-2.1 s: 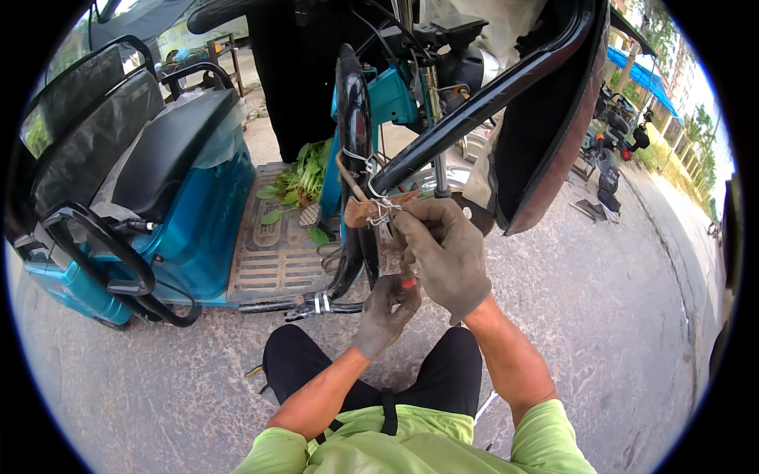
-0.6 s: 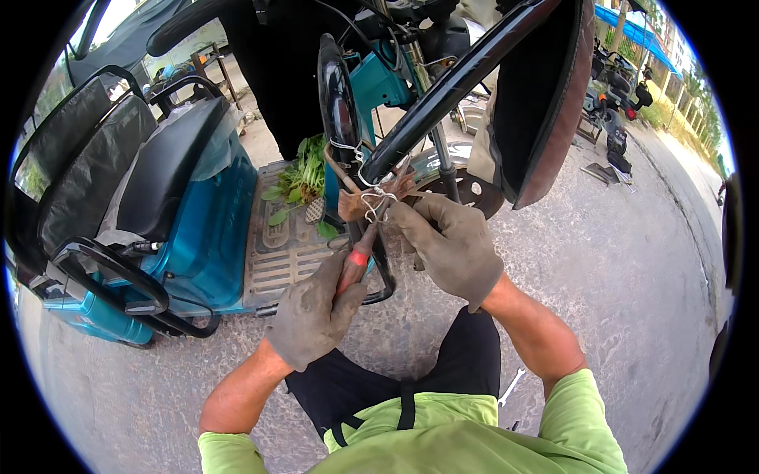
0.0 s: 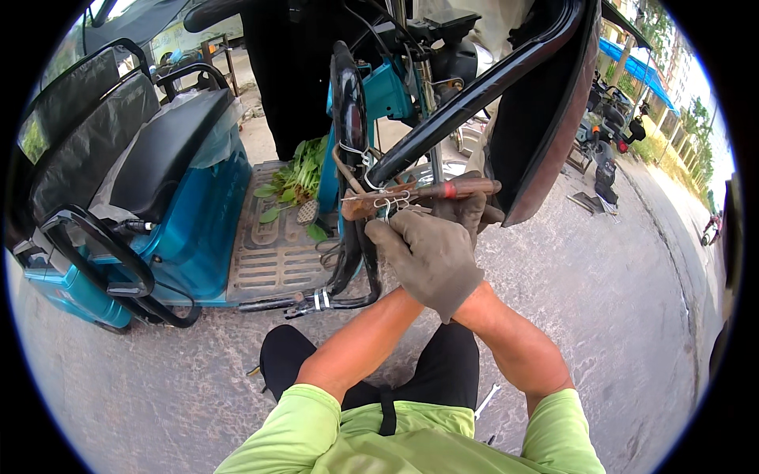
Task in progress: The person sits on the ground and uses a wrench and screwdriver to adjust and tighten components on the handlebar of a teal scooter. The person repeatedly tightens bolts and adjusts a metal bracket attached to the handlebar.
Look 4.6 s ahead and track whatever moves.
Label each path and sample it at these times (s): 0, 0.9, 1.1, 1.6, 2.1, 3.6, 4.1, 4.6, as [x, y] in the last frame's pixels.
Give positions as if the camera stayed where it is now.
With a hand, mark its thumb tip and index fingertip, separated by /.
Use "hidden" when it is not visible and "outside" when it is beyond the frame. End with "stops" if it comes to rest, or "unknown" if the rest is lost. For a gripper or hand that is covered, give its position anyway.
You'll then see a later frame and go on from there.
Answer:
red-handled screwdriver: [434, 190] [432, 189] [428, 185] [420, 170] hidden [348, 235] [392, 217] [286, 282]
left hand: [486, 197]/[479, 187] [395, 220]/[419, 215] [401, 226]/[422, 238] [418, 233]/[415, 232] [411, 266]/[398, 240] [345, 254]/[325, 245] [414, 259]/[408, 243] [286, 297]/[282, 290]
right hand: [379, 231]/[390, 240] [473, 171]/[451, 191] [474, 155]/[459, 179] [436, 123]/[444, 145] [291, 231]/[296, 226] [385, 238]/[384, 239] [392, 238]/[400, 238] [406, 230]/[418, 226]

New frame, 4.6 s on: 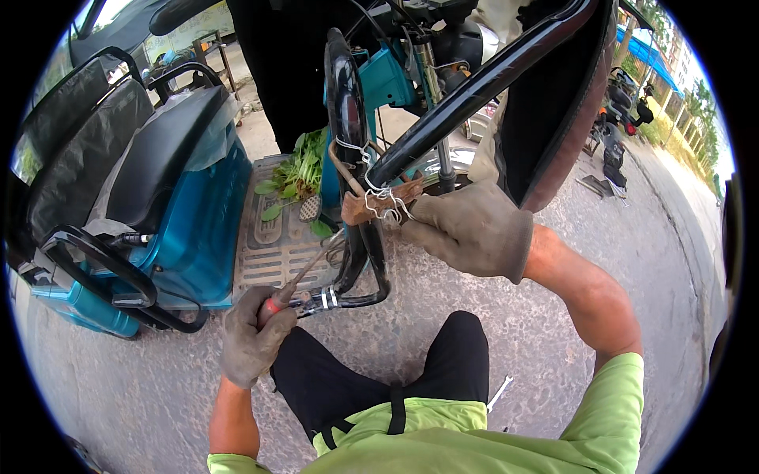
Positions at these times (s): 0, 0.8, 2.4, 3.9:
red-handled screwdriver: [288, 290] [368, 228] [414, 240] [384, 236]
left hand: [289, 306]/[285, 299] [378, 203]/[402, 204] [413, 237]/[402, 241] [402, 249]/[379, 237]
right hand: [413, 233]/[426, 228] [425, 195]/[429, 190] [405, 175]/[413, 190] [400, 203]/[410, 210]

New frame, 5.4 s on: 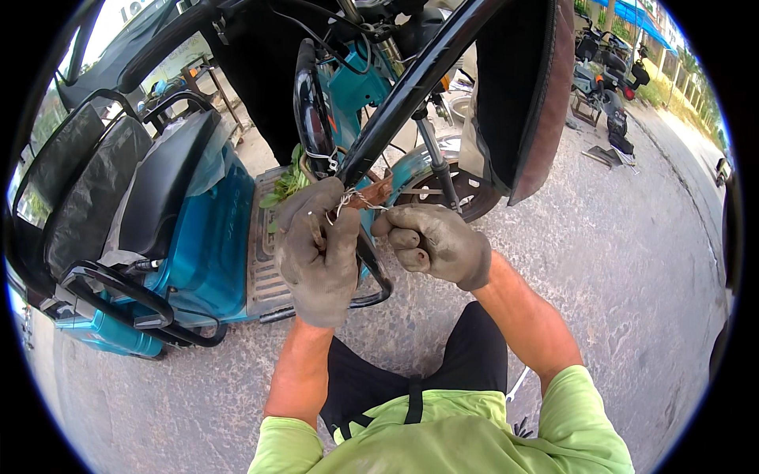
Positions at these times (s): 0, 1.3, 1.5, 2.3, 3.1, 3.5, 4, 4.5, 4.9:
red-handled screwdriver: hidden hidden [396, 271] [285, 144] [278, 140] [270, 133] [241, 208] [353, 258] [370, 266]
twisted white wire: [353, 199] [363, 196] [302, 198] [331, 164] [325, 160] [328, 161] [320, 155] stops
rusty metal bracket: [369, 194] [369, 194] [369, 194] [354, 222] [347, 212] [344, 211] stops
left hand: [356, 215]/[334, 193] [423, 231]/[423, 212] [391, 247]/[391, 228] [316, 140]/[321, 144] [309, 135]/[321, 141] [305, 137]/[317, 144] [266, 192]/[287, 196] [366, 239]/[385, 262] [374, 224]/[402, 250]
right hand: [393, 213]/[378, 236] [262, 215]/[294, 203] [319, 202]/[326, 172] [358, 229]/[387, 201] [374, 194]/[383, 195] [372, 186]/[384, 189] [384, 179]/[377, 197] stops

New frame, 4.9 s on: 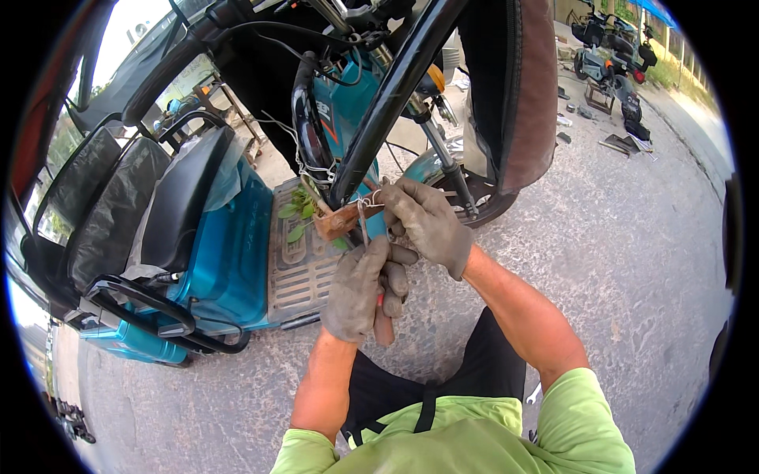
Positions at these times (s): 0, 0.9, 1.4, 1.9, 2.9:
red-handled screwdriver: [375, 273] [419, 210] [433, 211] [405, 259] [347, 349]
twisted white wire: [318, 172] [329, 155] [329, 155] [329, 155] hidden
left hand: [374, 232]/[405, 256] [410, 165]/[442, 174] [442, 199]/[447, 201] [413, 321]/[410, 317] [376, 119]/[368, 115]
right hand: [385, 188]/[378, 208] [408, 134]/[399, 161] [406, 109]/[413, 134] [402, 133]/[400, 150] [400, 161]/[402, 147]

